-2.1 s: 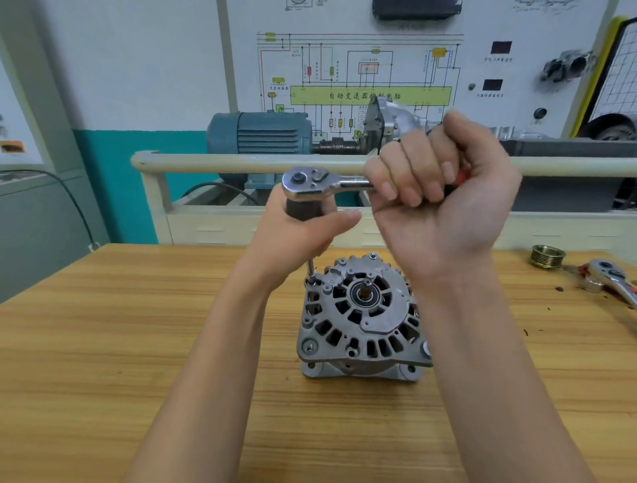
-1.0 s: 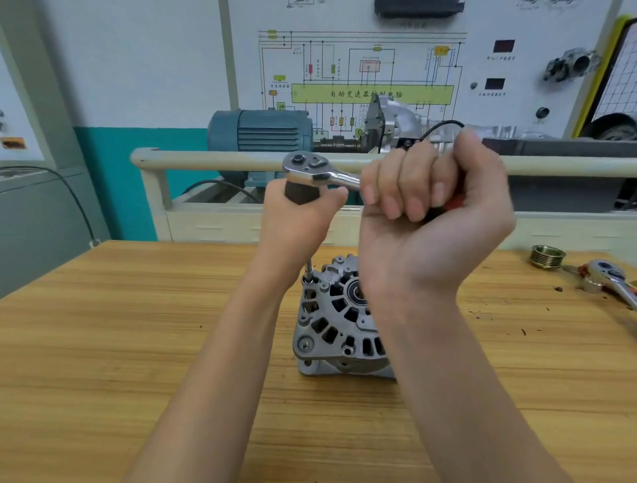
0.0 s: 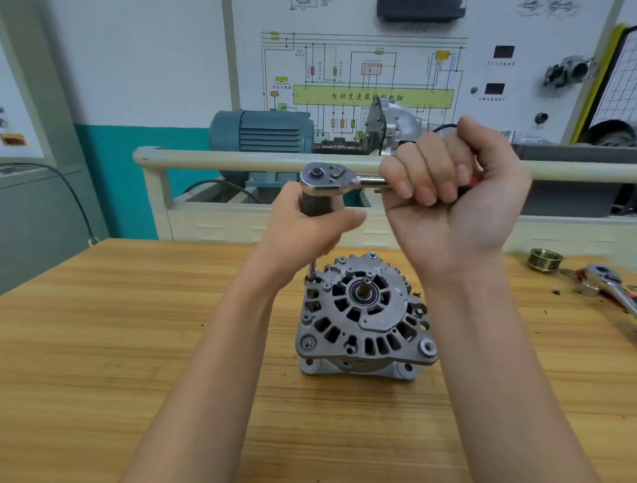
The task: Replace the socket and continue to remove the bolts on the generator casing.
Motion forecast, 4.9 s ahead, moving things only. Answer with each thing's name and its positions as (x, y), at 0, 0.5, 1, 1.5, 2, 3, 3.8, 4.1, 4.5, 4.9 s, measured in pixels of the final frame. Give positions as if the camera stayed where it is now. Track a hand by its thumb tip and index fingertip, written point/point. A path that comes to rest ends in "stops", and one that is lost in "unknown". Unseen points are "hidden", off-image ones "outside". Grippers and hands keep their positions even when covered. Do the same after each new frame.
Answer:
red-handled ratchet wrench with socket extension: (365, 180) (361, 182) (391, 186) (376, 185) (345, 176) (376, 179) (339, 178) (342, 179) (347, 159) (352, 159)
left hand: (360, 216)/(332, 232) (342, 198)/(328, 212) (380, 218)/(348, 228) (377, 228)/(336, 241) (353, 205)/(324, 226) (362, 202)/(333, 223) (341, 190)/(321, 205) (355, 215)/(315, 231) (336, 186)/(316, 208) (337, 187)/(316, 208)
right hand: (449, 123)/(468, 183) (458, 144)/(458, 212) (463, 140)/(488, 190) (444, 126)/(471, 180) (434, 124)/(448, 196) (460, 136)/(478, 191) (428, 141)/(425, 212) (424, 121)/(440, 183) (333, 242)/(327, 199) (330, 254)/(326, 262)

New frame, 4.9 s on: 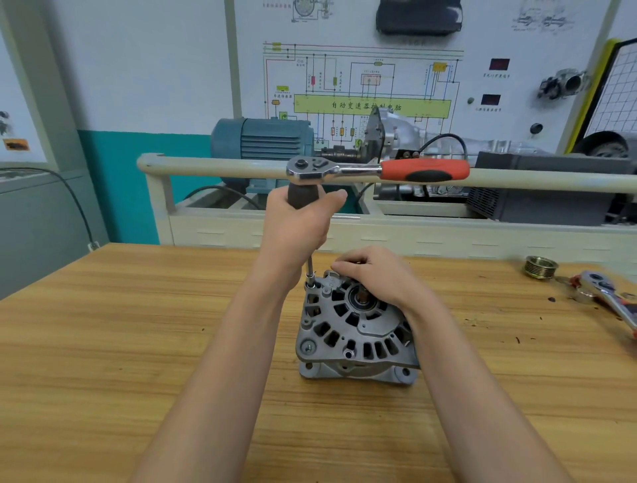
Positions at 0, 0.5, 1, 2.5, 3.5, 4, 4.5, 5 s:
red-handled ratchet wrench with socket extension: (352, 169) (368, 176) (371, 181) (356, 195) (364, 196) (350, 193) (347, 192) (359, 195)
left hand: (337, 195)/(317, 216) (350, 204)/(323, 223) (360, 208)/(328, 224) (350, 214)/(328, 220) (367, 239)/(333, 253) (363, 234)/(328, 247) (351, 211)/(326, 224) (346, 210)/(335, 227)
right hand: (330, 260)/(326, 268) (336, 277)/(332, 278) (470, 135)/(466, 186) (466, 173)/(471, 244) (453, 141)/(475, 199) (443, 138)/(471, 203) (453, 164)/(456, 232) (468, 162)/(480, 233)

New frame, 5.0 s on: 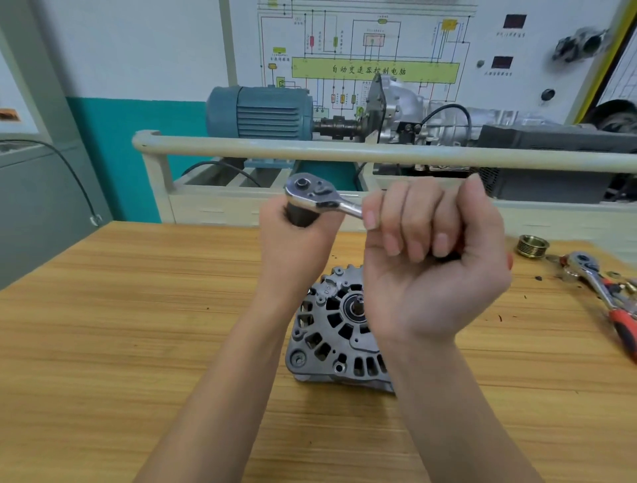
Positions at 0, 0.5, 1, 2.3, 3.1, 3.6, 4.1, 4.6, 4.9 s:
red-handled ratchet wrench with socket extension: (346, 206) (351, 200) (356, 199) (350, 201) (362, 208) (352, 206) (367, 204) (367, 212) (343, 211)
left hand: (336, 212)/(324, 233) (352, 214)/(335, 233) (355, 221)/(329, 240) (343, 211)/(322, 225) (366, 230)/(336, 245) (342, 219)/(325, 232) (357, 214)/(338, 230) (370, 235)/(342, 253) (353, 234)/(321, 247)
right hand: (447, 182)/(450, 253) (446, 171)/(453, 239) (445, 159)/(455, 228) (450, 175)/(454, 245) (459, 160)/(471, 233) (454, 177)/(453, 248) (466, 168)/(473, 237) (454, 156)/(474, 222) (437, 161)/(454, 231)

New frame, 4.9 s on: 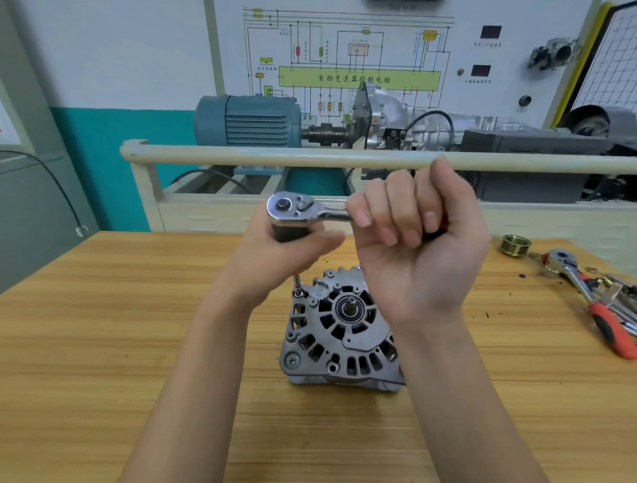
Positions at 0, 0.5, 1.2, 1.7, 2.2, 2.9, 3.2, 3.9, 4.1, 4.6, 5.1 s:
red-handled ratchet wrench with socket extension: (331, 214) (333, 208) (345, 212) (329, 211) (354, 211) (339, 206) (357, 218) (361, 219) (344, 211) (360, 213) (341, 221)
left hand: (342, 236)/(312, 249) (329, 220)/(311, 233) (353, 237)/(320, 255) (337, 228)/(310, 237) (350, 225)/(328, 243) (333, 219)/(313, 232) (359, 243)/(323, 258) (367, 245)/(332, 259) (336, 220)/(320, 232) (356, 227)/(336, 248) (351, 254)/(315, 270)
right hand: (417, 165)/(435, 231) (423, 174)/(425, 242) (423, 158)/(443, 223) (424, 180)/(427, 247) (439, 168)/(451, 233) (430, 169)/(439, 233) (434, 161)/(450, 220) (439, 159)/(460, 218) (438, 179)/(437, 247) (444, 163)/(457, 226) (418, 155)/(445, 214)

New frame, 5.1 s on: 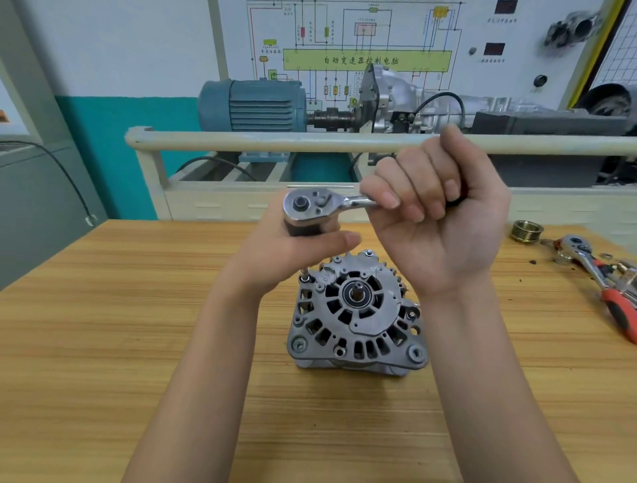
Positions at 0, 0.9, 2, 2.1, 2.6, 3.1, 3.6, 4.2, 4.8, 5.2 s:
red-handled ratchet wrench with socket extension: (348, 202) (339, 191) (346, 190) (340, 192) (345, 189) (352, 187) (364, 194) (363, 190) (359, 190) (347, 192)
left hand: (358, 236)/(322, 252) (346, 206)/(319, 218) (345, 203)/(323, 213) (352, 215)/(321, 226) (341, 205)/(321, 217) (348, 197)/(335, 216) (370, 221)/(338, 237) (364, 216)/(336, 233) (357, 211)/(332, 230) (359, 226)/(320, 240)
right hand: (430, 131)/(458, 192) (437, 153)/(446, 225) (447, 152)/(450, 221) (437, 140)/(451, 212) (447, 154)/(446, 224) (452, 144)/(455, 214) (454, 133)/(472, 198) (457, 133)/(469, 201) (454, 134)/(466, 203) (434, 127)/(457, 192)

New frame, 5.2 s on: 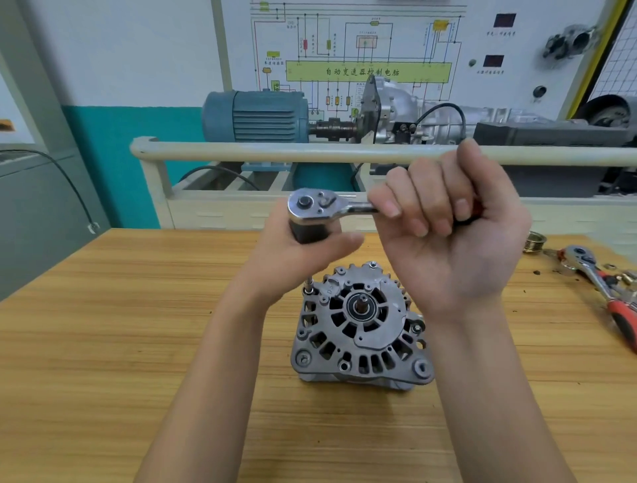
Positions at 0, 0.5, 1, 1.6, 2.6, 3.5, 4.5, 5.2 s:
red-handled ratchet wrench with socket extension: (354, 207) (351, 206) (359, 206) (373, 202) (349, 206) (349, 215) (358, 208) (353, 211)
left hand: (366, 241)/(326, 254) (357, 224)/(329, 240) (352, 219)/(338, 235) (358, 213)/(332, 238) (362, 241)/(330, 257) (357, 253)/(319, 261) (368, 243)/(333, 256) (365, 245)/(331, 257)
right hand: (442, 145)/(466, 210) (452, 164)/(463, 235) (462, 169)/(462, 242) (469, 164)/(478, 230) (444, 138)/(456, 215) (461, 131)/(458, 206) (447, 150)/(471, 224) (447, 147)/(474, 220)

